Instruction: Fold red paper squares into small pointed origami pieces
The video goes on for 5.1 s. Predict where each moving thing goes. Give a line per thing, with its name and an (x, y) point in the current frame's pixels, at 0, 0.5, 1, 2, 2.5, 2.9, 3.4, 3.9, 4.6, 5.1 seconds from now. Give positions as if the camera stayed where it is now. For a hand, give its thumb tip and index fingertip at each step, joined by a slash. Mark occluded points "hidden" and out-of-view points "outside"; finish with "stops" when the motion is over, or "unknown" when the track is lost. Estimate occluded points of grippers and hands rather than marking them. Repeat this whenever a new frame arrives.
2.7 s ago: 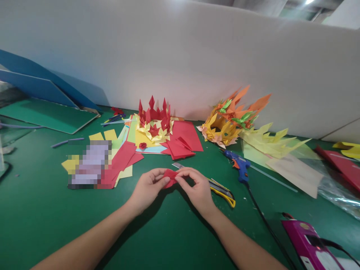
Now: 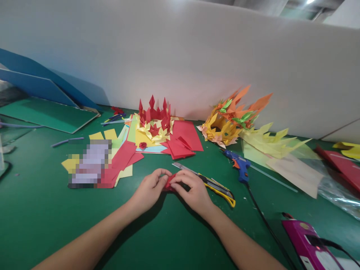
small folded red paper: (169, 183) (171, 184) (176, 181) (171, 174) (173, 175) (175, 175) (171, 176) (171, 176) (172, 178) (174, 180)
left hand: (170, 177)/(171, 178) (174, 185)/(174, 178) (174, 185)/(175, 174) (172, 174)/(170, 174) (176, 175)/(170, 176) (179, 178)/(172, 178) (175, 177)/(169, 174) (171, 175)/(163, 169) (170, 177)/(163, 179) (177, 184)/(176, 179)
right hand: (171, 183)/(169, 186) (173, 181)/(172, 186) (174, 181)/(177, 172) (173, 180)/(171, 181) (176, 178)/(175, 182) (178, 178)/(180, 177) (175, 178)/(178, 174) (175, 182)/(175, 176) (173, 186)/(176, 176) (174, 186)/(180, 179)

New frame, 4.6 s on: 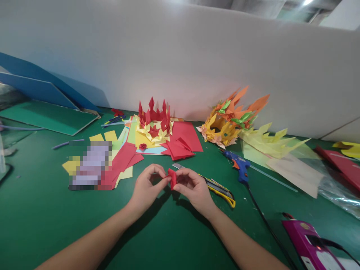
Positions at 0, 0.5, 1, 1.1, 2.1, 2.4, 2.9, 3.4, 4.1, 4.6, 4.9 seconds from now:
left hand: (170, 178)/(163, 180) (177, 184)/(176, 180) (176, 181)/(172, 181) (173, 179)/(172, 181) (174, 182)/(171, 182) (172, 181)/(172, 180) (173, 179)/(170, 185) (174, 179)/(171, 180) (170, 173)/(162, 171) (171, 177)/(170, 171) (172, 177)/(170, 171)
right hand: (173, 187)/(176, 177) (174, 187)/(180, 180) (176, 187)/(178, 179) (179, 181)/(176, 179) (177, 179)/(175, 171) (174, 181)/(176, 183) (172, 183)/(176, 188) (175, 179)/(177, 183) (177, 180)/(173, 181) (174, 185)/(167, 181) (173, 186)/(170, 182)

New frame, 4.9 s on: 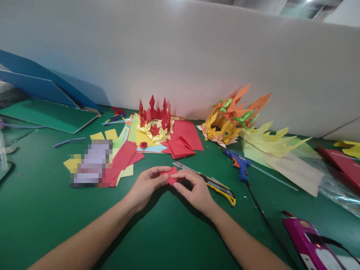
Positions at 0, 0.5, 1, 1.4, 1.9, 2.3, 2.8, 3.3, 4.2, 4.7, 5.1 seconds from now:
left hand: (172, 175)/(171, 169) (172, 176)/(172, 171) (177, 181)/(176, 173) (175, 180)/(175, 173) (177, 179)/(174, 174) (176, 181)/(175, 178) (152, 160)/(148, 150) (142, 153)/(134, 143) (175, 177)/(166, 180) (178, 176)/(174, 178) (176, 175)/(173, 180)
right hand: (174, 184)/(170, 180) (173, 184)/(172, 180) (178, 176)/(179, 180) (178, 177)/(181, 182) (177, 177)/(185, 175) (177, 178)/(181, 173) (175, 179)/(178, 173) (178, 175)/(181, 170) (177, 177)/(177, 173) (180, 177)/(176, 179) (178, 178)/(174, 182)

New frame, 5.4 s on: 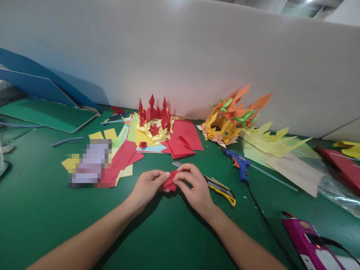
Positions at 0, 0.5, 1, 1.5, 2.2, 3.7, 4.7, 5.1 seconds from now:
left hand: (175, 173)/(171, 180) (177, 180)/(172, 180) (176, 178)/(171, 180) stops
right hand: (177, 178)/(174, 184) (178, 177)/(174, 179) (174, 180)/(171, 185) (175, 180)/(174, 182) (176, 179)/(176, 176) (178, 179)/(172, 182) (178, 177)/(177, 182) (177, 178)/(176, 180)

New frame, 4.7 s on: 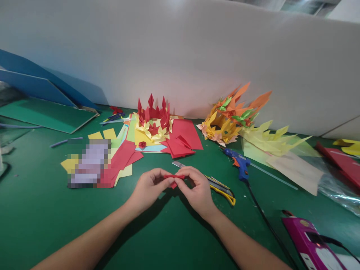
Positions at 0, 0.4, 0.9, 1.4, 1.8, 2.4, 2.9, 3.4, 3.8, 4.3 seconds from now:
small folded red paper: (174, 179) (172, 178) (173, 175) (171, 174) stops
left hand: (176, 179)/(172, 181) (174, 178)/(171, 178) (174, 177)/(167, 177) (171, 171)/(174, 168) (170, 172)/(172, 168) (176, 177)/(175, 172) (177, 180)/(177, 172) (175, 180)/(175, 172) (176, 182)/(172, 173) (175, 177)/(164, 167)
right hand: (177, 177)/(176, 182) (176, 178)/(176, 180) (179, 178)/(175, 182) (178, 179)/(169, 179) (174, 181)/(170, 182) (175, 176)/(176, 183) (177, 176)/(179, 183) (174, 177)/(177, 181) (176, 178)/(182, 173) (176, 177)/(182, 170)

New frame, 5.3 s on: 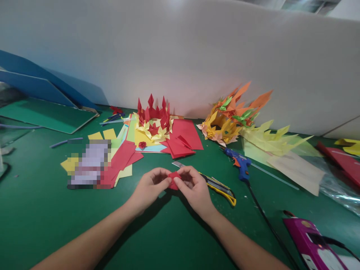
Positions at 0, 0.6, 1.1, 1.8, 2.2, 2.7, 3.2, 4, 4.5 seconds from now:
small folded red paper: (174, 181) (173, 182) (172, 182) (171, 182) (169, 182) (171, 184) (172, 185) (175, 184) (176, 188)
left hand: (175, 179)/(172, 178) (176, 178)/(171, 176) (175, 176)/(168, 175) (174, 182)/(166, 173) (175, 185)/(164, 176) (177, 184)/(164, 174) (175, 180)/(163, 171) (176, 180)/(174, 178) (171, 184)/(175, 188)
right hand: (176, 178)/(177, 177) (178, 179)/(174, 180) (176, 180)/(173, 184) (176, 179)/(179, 177) (174, 181)/(175, 186) (176, 178)/(174, 184) (178, 180)/(170, 184) (177, 180)/(177, 181) (177, 185)/(174, 184)

